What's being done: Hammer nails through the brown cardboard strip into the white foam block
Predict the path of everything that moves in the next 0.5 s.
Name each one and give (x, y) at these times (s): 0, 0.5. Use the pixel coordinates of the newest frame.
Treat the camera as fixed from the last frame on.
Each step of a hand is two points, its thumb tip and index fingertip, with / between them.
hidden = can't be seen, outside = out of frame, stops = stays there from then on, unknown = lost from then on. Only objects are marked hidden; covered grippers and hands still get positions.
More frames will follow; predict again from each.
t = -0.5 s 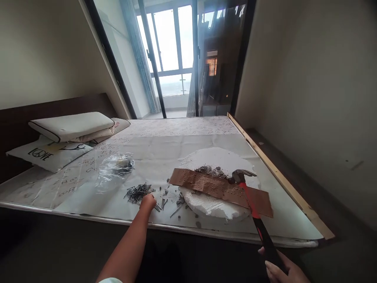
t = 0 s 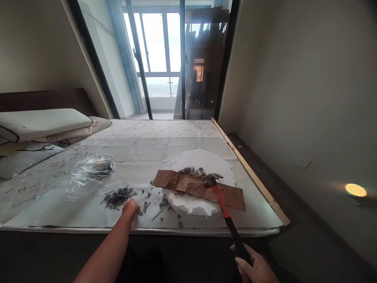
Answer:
left hand: (137, 209)/(137, 205) (138, 199)/(136, 197)

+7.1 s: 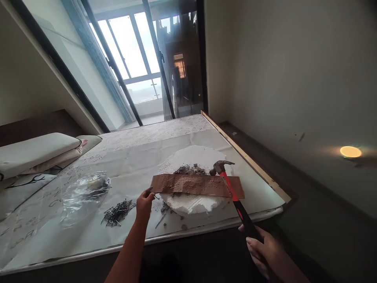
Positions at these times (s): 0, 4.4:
left hand: (154, 192)/(153, 188) (144, 212)/(142, 214)
right hand: (246, 236)/(240, 226) (247, 240)/(243, 234)

